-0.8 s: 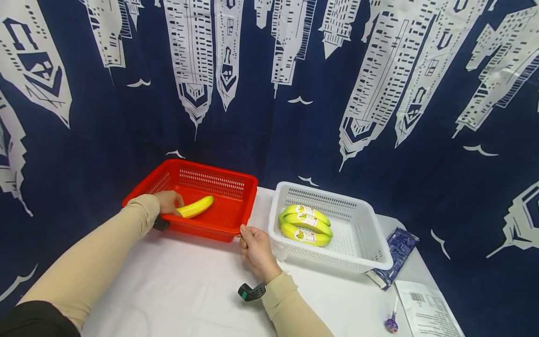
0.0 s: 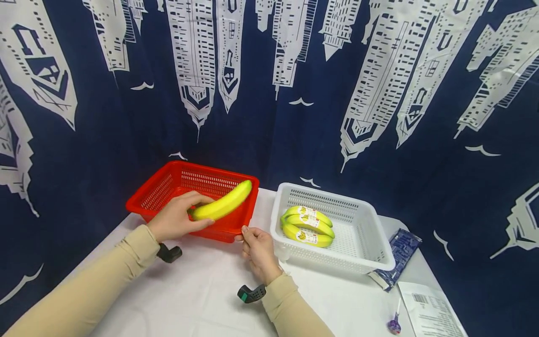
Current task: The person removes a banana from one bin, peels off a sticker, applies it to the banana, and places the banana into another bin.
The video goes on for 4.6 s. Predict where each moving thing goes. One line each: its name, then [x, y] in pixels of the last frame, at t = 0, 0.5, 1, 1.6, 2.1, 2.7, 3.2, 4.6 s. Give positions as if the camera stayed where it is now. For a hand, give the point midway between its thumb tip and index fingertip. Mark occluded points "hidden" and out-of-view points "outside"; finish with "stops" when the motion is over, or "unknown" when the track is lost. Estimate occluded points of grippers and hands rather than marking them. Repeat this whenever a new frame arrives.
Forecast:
yellow banana: [224, 205] [248, 250] [250, 262] [253, 278] [252, 287] [250, 296] [250, 297] [253, 294]
left hand: [220, 215] [242, 260] [242, 270] [244, 281] [245, 287] [243, 294] [244, 296] [247, 286]
right hand: [247, 231] [247, 232] [256, 243] [286, 261] [289, 273] [287, 289] [286, 290] [292, 261]

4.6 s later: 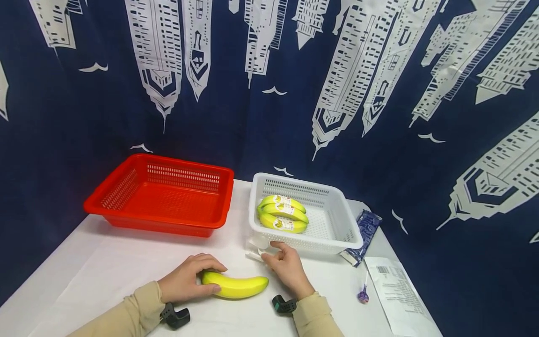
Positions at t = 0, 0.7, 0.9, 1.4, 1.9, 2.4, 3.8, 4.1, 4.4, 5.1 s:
printed fruit sticker: [256, 251] [245, 255] [245, 262] [242, 260] [246, 252] [239, 255] [236, 261] [236, 262] [236, 262] [239, 253]
white sticker backing paper: [255, 249] [241, 253] [242, 259] [238, 254] [237, 250] [234, 254] [233, 259] stops
left hand: [229, 279] [243, 247] [248, 251] [243, 247] [240, 243] [247, 259] [244, 261] stops
right hand: [271, 250] [260, 254] [260, 258] [259, 262] [268, 254] [259, 259] [251, 260] [253, 264] [254, 265] [250, 260]

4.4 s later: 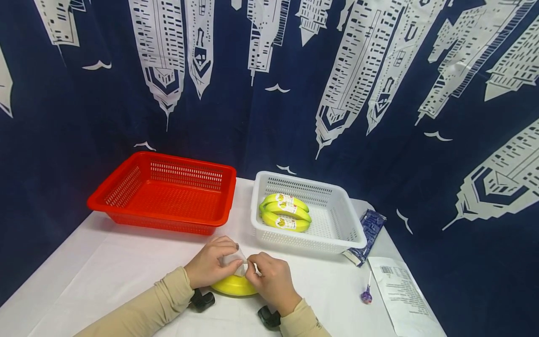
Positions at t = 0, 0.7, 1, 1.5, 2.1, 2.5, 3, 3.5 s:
printed fruit sticker: [238, 260] [241, 252] [241, 257] [249, 249] [240, 261] [240, 265] [243, 266] [247, 264]

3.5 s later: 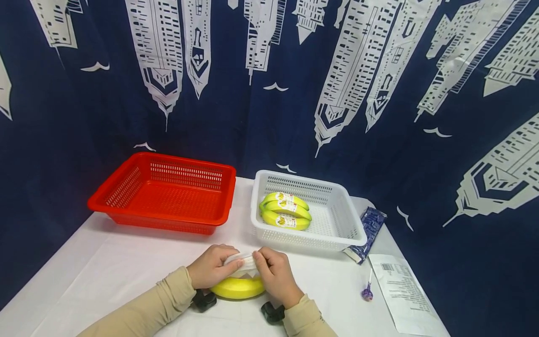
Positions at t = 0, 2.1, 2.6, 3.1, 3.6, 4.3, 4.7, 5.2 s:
printed fruit sticker: [247, 263] [302, 236] [283, 243] [278, 246] [261, 253] [243, 262] [237, 266] [238, 271]
white sticker backing paper: [240, 264] [220, 257] [227, 234] [228, 249] [235, 255] [217, 238] stops
left hand: [248, 266] [236, 242] [234, 238] [235, 242] [240, 254] [245, 261] [245, 259] [238, 262]
right hand: [260, 260] [308, 238] [294, 242] [289, 245] [272, 253] [252, 270] [247, 278] [252, 277]

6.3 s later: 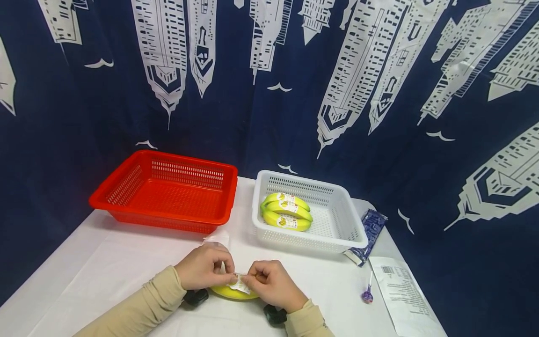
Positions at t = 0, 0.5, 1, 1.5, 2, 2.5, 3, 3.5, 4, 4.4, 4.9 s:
yellow banana: [236, 291] [234, 292] [236, 289] [238, 285] [239, 285] [240, 286] [239, 286] [238, 285] [237, 284] [240, 281] [238, 277]
white sticker backing paper: [217, 240] [217, 242] [217, 241] [210, 239] [209, 239] [209, 239] [206, 238] [202, 236] [200, 236] [201, 236] [190, 234]

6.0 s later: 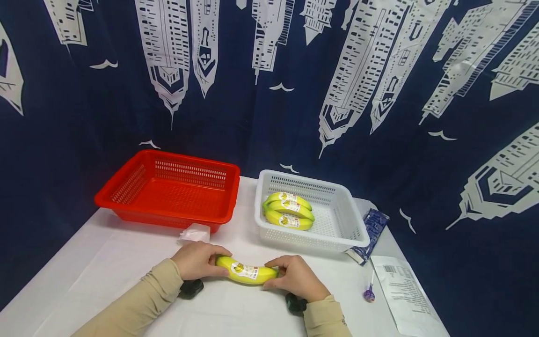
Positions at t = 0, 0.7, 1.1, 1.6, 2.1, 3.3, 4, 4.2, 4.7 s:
yellow banana: [246, 273] [250, 273] [251, 273] [259, 262] [264, 263] [294, 243] [291, 208] [289, 216] [290, 224]
printed fruit sticker: [244, 271] [248, 270] [248, 270] [257, 258] [263, 259] [295, 240] [292, 204] [287, 211] [288, 222]
left hand: [235, 266] [240, 262] [239, 262] [243, 250] [257, 224] [263, 220] stops
right hand: [268, 277] [271, 280] [271, 278] [282, 270] [287, 269] [320, 251] [316, 215] [313, 218] [313, 229]

